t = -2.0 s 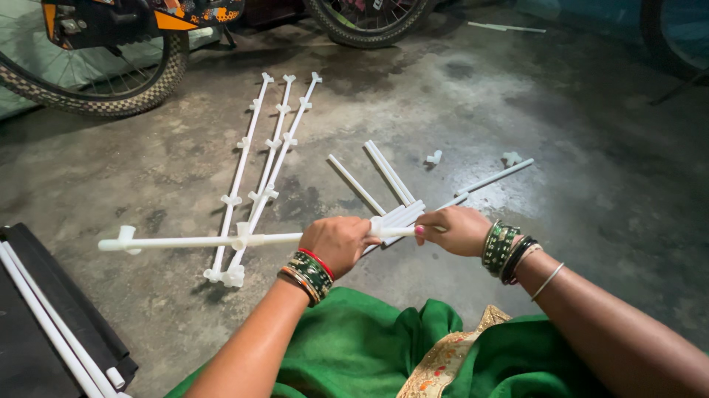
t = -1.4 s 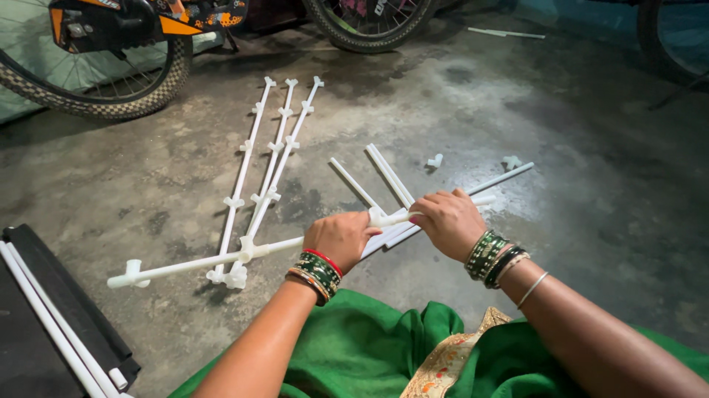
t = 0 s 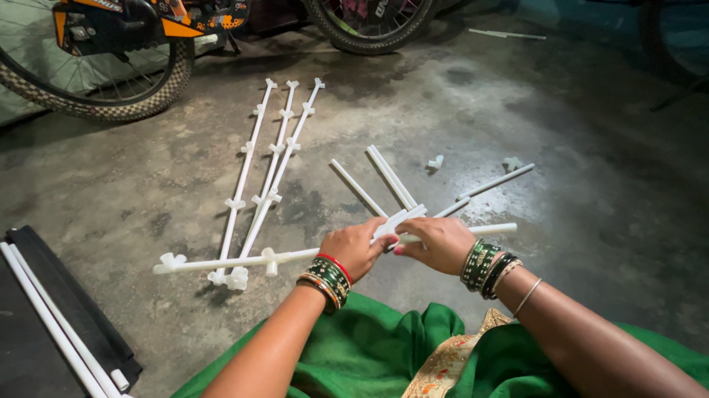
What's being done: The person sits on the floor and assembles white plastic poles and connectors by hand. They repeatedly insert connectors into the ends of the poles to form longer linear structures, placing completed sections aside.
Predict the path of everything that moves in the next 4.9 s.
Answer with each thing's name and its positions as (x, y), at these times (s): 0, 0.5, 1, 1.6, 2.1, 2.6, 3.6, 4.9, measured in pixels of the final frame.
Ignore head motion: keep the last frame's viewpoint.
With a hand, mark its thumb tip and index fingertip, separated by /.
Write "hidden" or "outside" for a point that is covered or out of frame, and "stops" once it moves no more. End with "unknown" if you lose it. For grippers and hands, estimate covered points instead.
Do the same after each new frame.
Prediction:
white pole assembly with connectors: (332, 251) (368, 199) (374, 211) (375, 215) (375, 216) (374, 221) (307, 230) (311, 219)
left hand: (396, 238)/(382, 220) (334, 210)/(336, 168) (341, 230)/(333, 189) (350, 227)/(337, 191) (357, 227)/(345, 198) (344, 212)/(327, 216) (350, 209)/(349, 202) (338, 205)/(336, 200)
right hand: (398, 251)/(402, 228) (433, 205)/(443, 222) (442, 216)/(450, 208) (451, 208)/(451, 226) (453, 218)/(454, 224) (442, 228)/(444, 209) (447, 173)/(451, 158) (451, 183)/(443, 171)

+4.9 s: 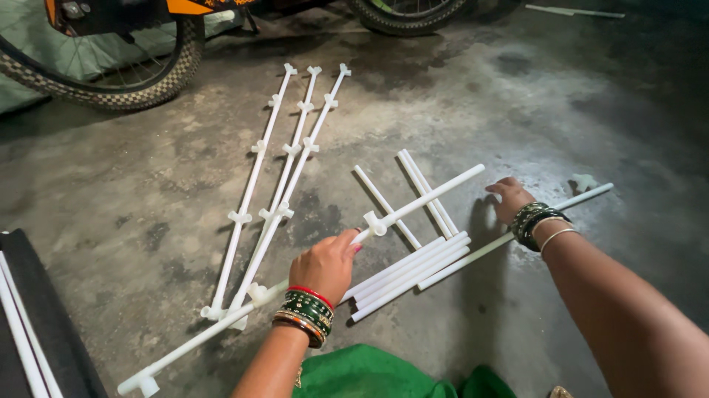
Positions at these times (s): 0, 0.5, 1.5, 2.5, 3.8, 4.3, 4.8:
white pole assembly with connectors: (321, 262) (323, 258) (309, 315) (294, 298) (284, 287) (319, 290) (298, 288)
white plastic connector: hidden (503, 174) (564, 224) (531, 230) (540, 240) (568, 214) (551, 224)
left hand: (357, 246)/(354, 236) (358, 243)/(357, 236) (375, 304)/(377, 290) (352, 288)/(347, 279) (368, 286)/(347, 283) (372, 281)/(362, 279) (377, 290)/(353, 284)
right hand: (496, 205)/(486, 188) (504, 181)/(505, 162) (573, 235)/(567, 203) (537, 240)/(528, 215) (540, 236)/(531, 223) (572, 209)/(552, 206) (554, 218)/(546, 224)

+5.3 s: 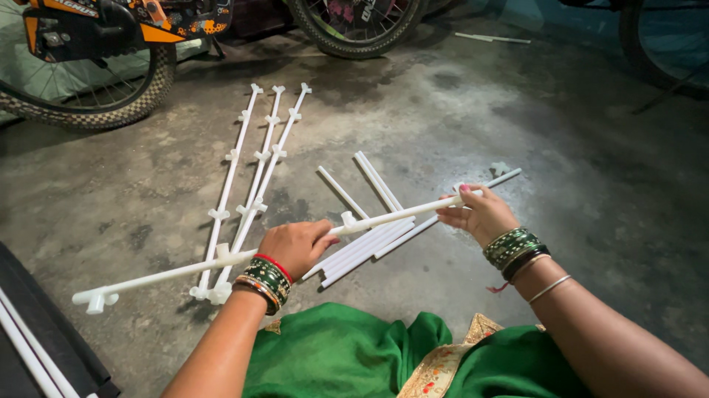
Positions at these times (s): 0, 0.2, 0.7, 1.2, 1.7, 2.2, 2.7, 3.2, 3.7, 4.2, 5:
white pole assembly with connectors: (288, 244) (300, 232) (327, 160) (270, 167) (202, 192) (188, 213) stops
white plastic connector: (463, 195) (472, 190) (457, 200) (320, 236) (268, 261) (219, 284) (173, 306) stops
long white pole with connectors: (257, 179) (257, 179) (257, 179) (257, 179) (257, 179) (257, 179) (257, 179) (271, 176) (278, 175) stops
long white pole with connectors: (267, 179) (267, 179) (267, 179) (267, 179) (267, 179) (267, 179) (266, 176) (283, 173) (292, 171) stops
bunch of short white poles: (362, 249) (362, 249) (362, 249) (362, 249) (362, 249) (362, 249) (362, 249) (362, 249) (362, 249) (353, 252) (375, 223)
left hand: (337, 237)/(322, 237) (324, 241)/(325, 223) (340, 230)/(325, 202) (310, 208)/(311, 200) (228, 234)/(223, 219) (191, 269)/(185, 252) (234, 250)/(219, 250) (271, 258)/(262, 252) (306, 253)/(297, 242) (335, 286)/(339, 252) (370, 249)/(367, 225)
right hand: (463, 187)/(458, 190) (475, 186)/(467, 190) (462, 186)/(456, 192) (310, 256)/(319, 227) (304, 230)/(306, 217) (309, 230)/(310, 219) (326, 232)/(328, 221) (331, 235)/(333, 225) (344, 232)/(347, 222) (378, 231)/(381, 219) (466, 207)/(470, 191)

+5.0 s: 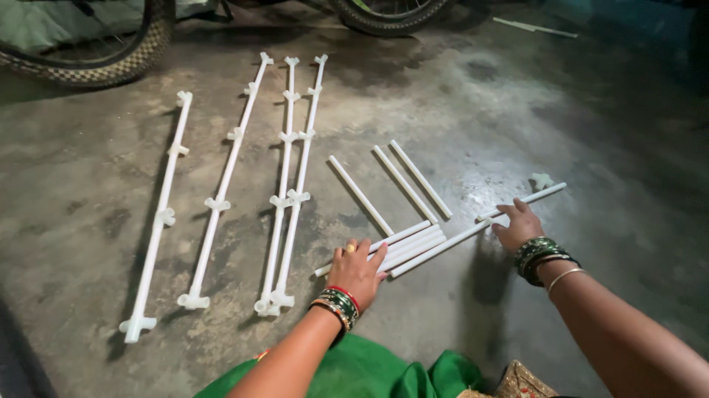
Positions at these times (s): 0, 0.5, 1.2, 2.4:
bunch of short white poles: (397, 248) (365, 241) (340, 240) hidden
short white pole: (442, 248) (431, 253) (390, 244) hidden
short white pole: (523, 201) (510, 206) (437, 206) hidden
left hand: (385, 275)/(384, 246) (353, 264)/(357, 237) (371, 261)/(371, 233) (680, 198)/(677, 149)
right hand: (496, 227)/(502, 208) (470, 243)/(465, 234) (402, 247)/(394, 227) outside

